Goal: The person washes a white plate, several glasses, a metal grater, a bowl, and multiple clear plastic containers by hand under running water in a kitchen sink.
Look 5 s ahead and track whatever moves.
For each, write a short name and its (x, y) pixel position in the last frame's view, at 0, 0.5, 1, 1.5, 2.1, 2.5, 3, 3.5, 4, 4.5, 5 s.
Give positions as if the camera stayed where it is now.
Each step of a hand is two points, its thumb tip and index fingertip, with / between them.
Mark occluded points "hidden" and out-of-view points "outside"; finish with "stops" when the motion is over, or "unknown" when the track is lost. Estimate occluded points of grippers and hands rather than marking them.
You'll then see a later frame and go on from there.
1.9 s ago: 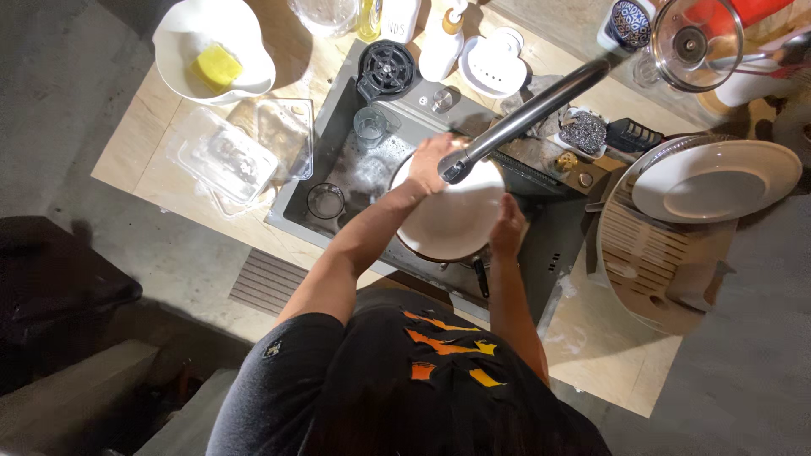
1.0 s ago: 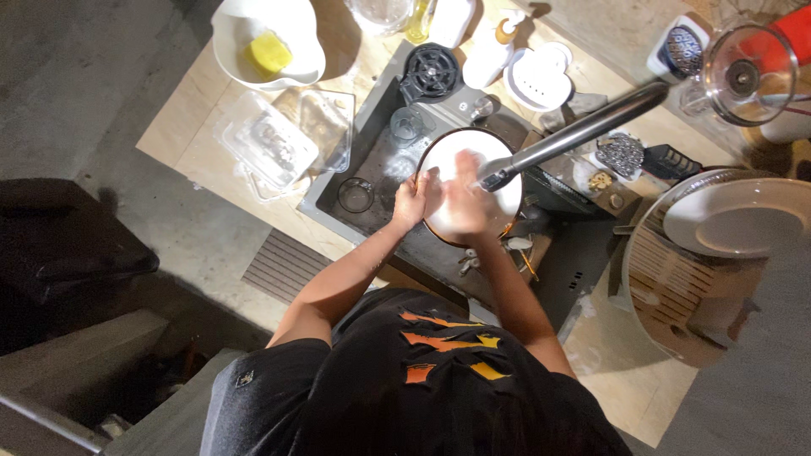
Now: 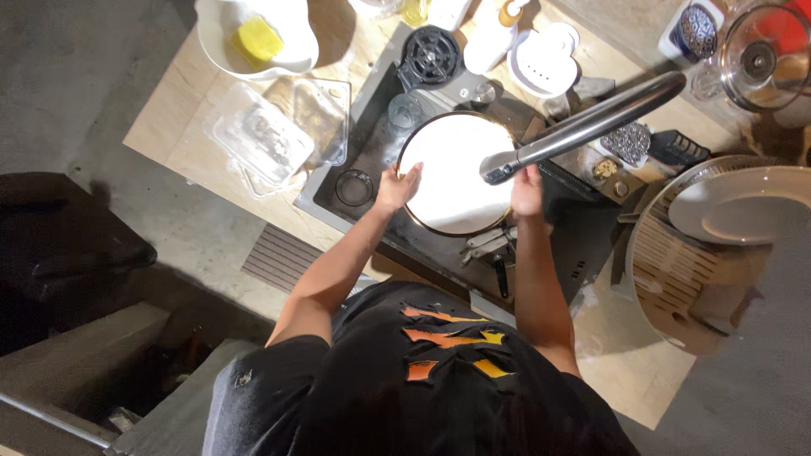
white plate with dark rim: (459, 174) (470, 196) (507, 201) (483, 193) (455, 180) (459, 177) (456, 184) (450, 181) (457, 161) (452, 183) (458, 167)
left hand: (419, 165)/(419, 168) (488, 177)/(483, 137) (467, 182)/(468, 178) (434, 166)/(441, 166) (409, 165)/(414, 168) (410, 166)/(412, 166) (410, 164)/(414, 166) (411, 157)/(410, 161) (470, 150)/(449, 147) (493, 169)/(490, 149) (436, 152)/(402, 136)
right hand: (515, 162)/(518, 146) (530, 190)/(531, 174) (569, 209)/(568, 197) (460, 174)/(473, 147) (468, 166)/(482, 140) (460, 178)/(473, 149) (452, 188)/(455, 159) (447, 191)/(454, 167) (466, 204)/(459, 207) (491, 197)/(480, 189) (504, 183)/(492, 177)

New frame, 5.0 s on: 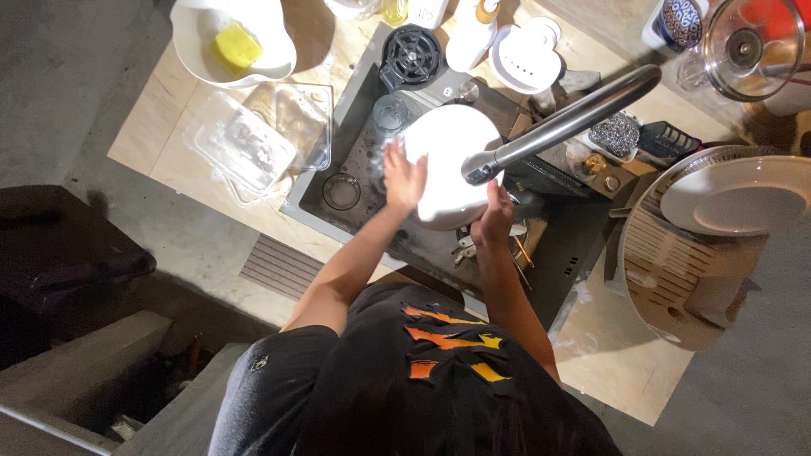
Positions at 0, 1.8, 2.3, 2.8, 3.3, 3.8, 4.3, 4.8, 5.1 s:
white plate with dark rim: (449, 167) (706, 246) (721, 208) (730, 187) (745, 187) (756, 169) (748, 170) (750, 185) (750, 185)
clear drinking glass: (341, 191) (341, 191) (341, 191) (341, 191) (341, 191) (341, 191) (341, 191) (371, 178) (399, 188)
left hand: (426, 154)/(392, 138) (427, 225)/(429, 223) (458, 238)/(460, 237) (454, 253)/(454, 251) (452, 260)/(454, 256) (449, 245)/(451, 242) (394, 197)/(387, 186) (374, 186)/(371, 188) (397, 188)/(395, 189)
right hand: (495, 182)/(483, 176) (726, 258)/(742, 253) unknown

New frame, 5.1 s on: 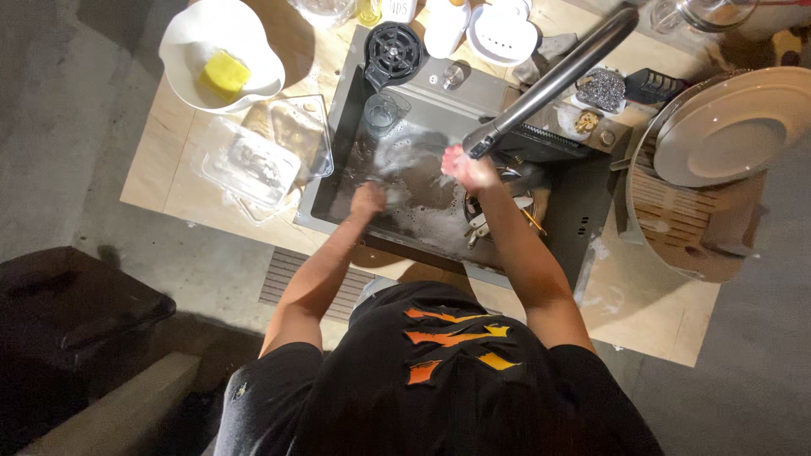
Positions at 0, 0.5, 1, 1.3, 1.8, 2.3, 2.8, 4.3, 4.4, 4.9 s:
clear drinking glass: (384, 194) (430, 162) (435, 176) (471, 184) (456, 164) (439, 153) (445, 156) (437, 156) (439, 155) (439, 143)
left hand: (384, 191)/(382, 193) (428, 170)/(439, 170) (415, 158)/(419, 169) (471, 151)/(465, 149) (443, 159)/(453, 172) (429, 134)/(439, 135) (441, 149)/(451, 155) (436, 149)/(450, 152) (442, 147)/(455, 153) (451, 151)/(451, 156)
right hand: (452, 155)/(450, 152) (441, 136)/(444, 140) (456, 162)/(443, 166) (471, 138)/(447, 142) (487, 134)/(478, 131) (441, 138)/(420, 143) (447, 141)/(428, 142) (447, 143)/(429, 150) (442, 142)/(426, 150) (436, 140)/(427, 138)

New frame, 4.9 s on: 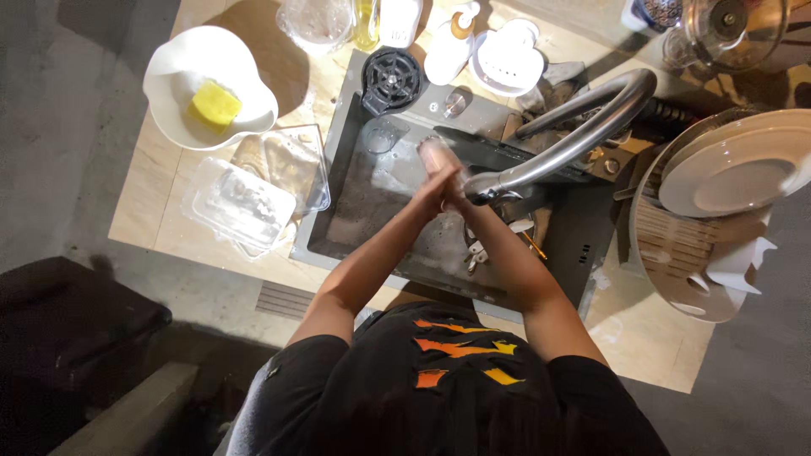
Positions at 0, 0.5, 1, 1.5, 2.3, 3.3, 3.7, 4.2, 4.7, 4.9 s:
clear drinking glass: (441, 162) (438, 164) (450, 172) (440, 186) (442, 170) (434, 174) (426, 188) (485, 237) outside outside
left hand: (454, 168)/(454, 171) (444, 161)/(460, 170) (475, 179)/(443, 151) (415, 157)/(422, 157) (450, 162)/(446, 169) (420, 156)/(439, 171) (421, 178)/(409, 167) (494, 240)/(476, 213) (569, 269)/(578, 248) (550, 267)/(556, 256)
right hand: (439, 155)/(430, 152) (442, 193)/(442, 169) (476, 186)/(469, 186) (458, 186)/(456, 182) (434, 159)/(424, 161) (442, 208)/(438, 195) (464, 185)/(453, 195) (450, 250)/(478, 211) (736, 241)/outside (751, 224)/outside

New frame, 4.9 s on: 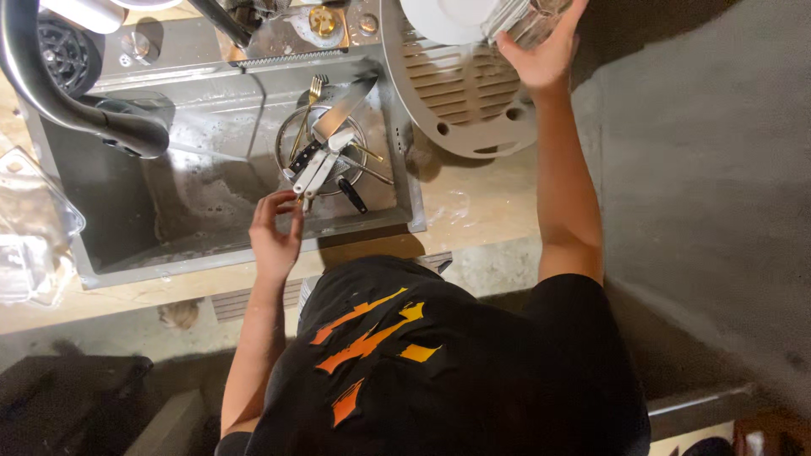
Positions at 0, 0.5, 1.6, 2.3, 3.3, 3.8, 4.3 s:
clear drinking glass: (526, 18) outside (380, 54) stops
clear drinking glass: hidden hidden (184, 154) (193, 168) (176, 147) (149, 141) (168, 132)
left hand: (296, 209)/(291, 195) (272, 214)/(268, 205) (188, 146)/(192, 150) (198, 130)/(210, 141) (176, 131)/(196, 135) (186, 119)/(219, 118) (199, 111)/(220, 125)
right hand: (502, 37)/outside (497, 23)/outside (221, 137)/(236, 148) (196, 152)/(199, 149) (184, 168)/(181, 158) (168, 158)/(174, 154) (222, 145)/(218, 145)

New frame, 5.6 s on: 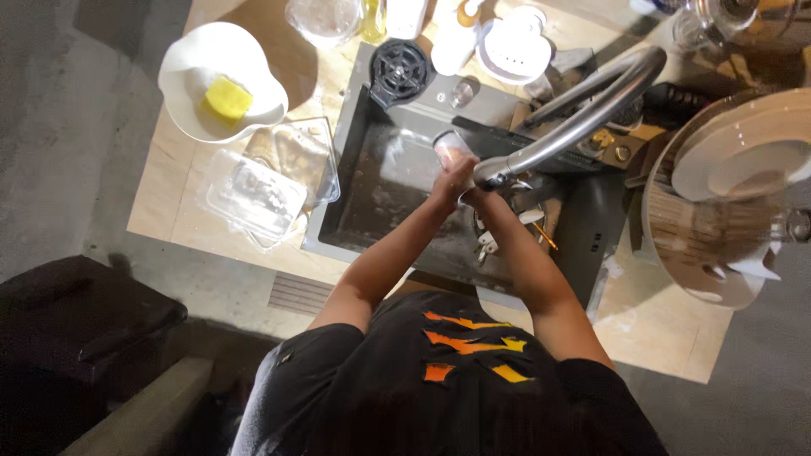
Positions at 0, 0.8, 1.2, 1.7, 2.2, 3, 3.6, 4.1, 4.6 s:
clear drinking glass: (455, 155) (446, 150) (446, 160) (426, 131) (451, 165) (442, 162) (443, 186) (508, 229) (779, 215)
left hand: (471, 158)/(472, 163) (458, 158)/(464, 155) (455, 161)/(463, 154) (456, 153)/(434, 136) (452, 156)/(466, 162) (438, 141)/(462, 155) (434, 174)/(423, 165) (532, 246)/(515, 207) (518, 252)/(522, 231)
right hand: (464, 142)/(445, 143) (445, 144)/(440, 138) (441, 149)/(440, 137) (472, 182)/(457, 167) (441, 153)/(438, 144) (448, 191)/(447, 180) (474, 190)/(468, 194) (495, 247)/(525, 210) (744, 222)/outside

